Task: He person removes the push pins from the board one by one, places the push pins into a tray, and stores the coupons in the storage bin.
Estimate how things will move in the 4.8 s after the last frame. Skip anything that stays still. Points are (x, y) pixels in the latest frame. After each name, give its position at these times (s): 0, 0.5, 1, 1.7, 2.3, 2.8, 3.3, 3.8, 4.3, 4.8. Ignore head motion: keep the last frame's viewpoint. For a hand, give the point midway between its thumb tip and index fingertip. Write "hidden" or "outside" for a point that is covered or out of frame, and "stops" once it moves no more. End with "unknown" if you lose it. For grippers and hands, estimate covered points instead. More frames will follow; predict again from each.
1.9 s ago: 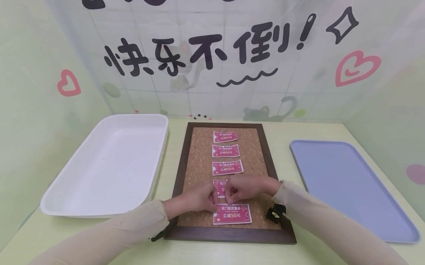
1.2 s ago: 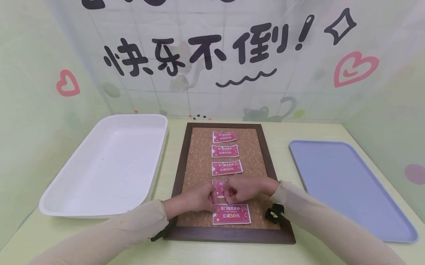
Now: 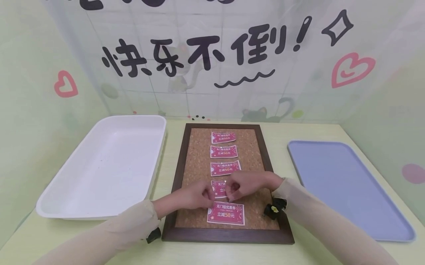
pink coupon: (226, 213) (217, 202) (201, 192) (178, 176) (161, 167) (142, 158) (130, 154) (128, 159) (131, 165) (133, 168)
small metal push pin: (229, 200) (237, 190) (263, 177) (292, 175) (307, 175) (316, 170) (322, 163) (325, 164) (328, 171) (326, 175)
left hand: (214, 206) (209, 196) (191, 184) (166, 168) (147, 159) (126, 147) (117, 145) (115, 150) (121, 156) (123, 161)
right hand: (231, 201) (242, 191) (266, 178) (295, 175) (311, 174) (320, 170) (326, 163) (329, 164) (331, 172) (330, 176)

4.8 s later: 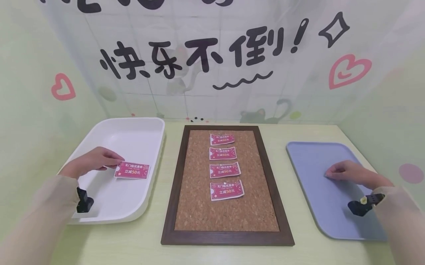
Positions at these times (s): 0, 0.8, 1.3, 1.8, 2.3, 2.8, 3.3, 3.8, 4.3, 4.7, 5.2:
left hand: (122, 163) (120, 169) (115, 164) (124, 156) (152, 157) (186, 170) (210, 184) stops
right hand: (329, 177) (330, 177) (333, 173) (314, 164) (285, 167) (261, 178) (243, 181) (228, 181) stops

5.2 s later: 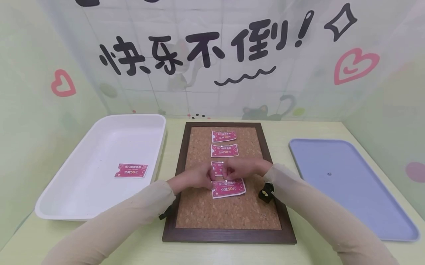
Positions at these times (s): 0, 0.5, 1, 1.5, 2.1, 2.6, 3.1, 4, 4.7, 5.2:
pink coupon: (228, 188) (228, 188) (228, 188) (228, 188) (228, 188) (228, 188) (228, 188) (229, 189) (225, 187) (220, 180)
small metal push pin: (226, 180) (226, 180) (226, 180) (226, 180) (226, 180) (227, 180) (227, 180) (227, 178) (236, 168) (248, 163)
left hand: (215, 184) (215, 184) (215, 184) (215, 184) (215, 184) (215, 183) (215, 183) (216, 184) (212, 180) (206, 177)
right hand: (226, 180) (226, 179) (227, 180) (227, 180) (226, 180) (228, 180) (228, 180) (227, 178) (239, 168) (252, 164)

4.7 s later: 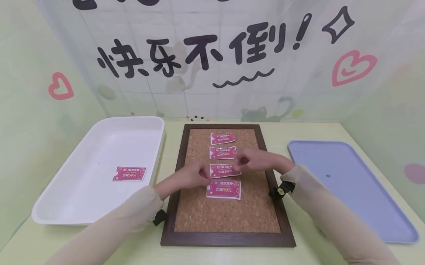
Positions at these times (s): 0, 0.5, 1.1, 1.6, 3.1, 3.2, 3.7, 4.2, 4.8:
pink coupon: (224, 189) (219, 183) (201, 176) (182, 170) (130, 152) (130, 152) (127, 154) (128, 159) (131, 164)
small metal push pin: (234, 171) (247, 166) (271, 161) (289, 157) (321, 159) (322, 159) (328, 161) (332, 167) (331, 171)
left hand: (211, 183) (205, 180) (186, 170) (168, 159) (115, 143) (114, 144) (111, 147) (114, 152) (119, 158)
right hand: (237, 171) (251, 166) (273, 161) (292, 157) (325, 158) (325, 159) (332, 162) (336, 167) (337, 172)

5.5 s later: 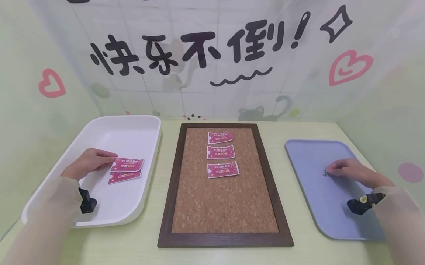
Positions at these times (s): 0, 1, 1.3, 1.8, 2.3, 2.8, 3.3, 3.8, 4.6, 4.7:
left hand: (115, 158) (107, 155) (106, 151) (121, 140) (160, 144) (192, 151) (209, 161) (212, 165) stops
right hand: (331, 172) (332, 171) (331, 166) (312, 159) (282, 158) (251, 160) (227, 158) (221, 161) stops

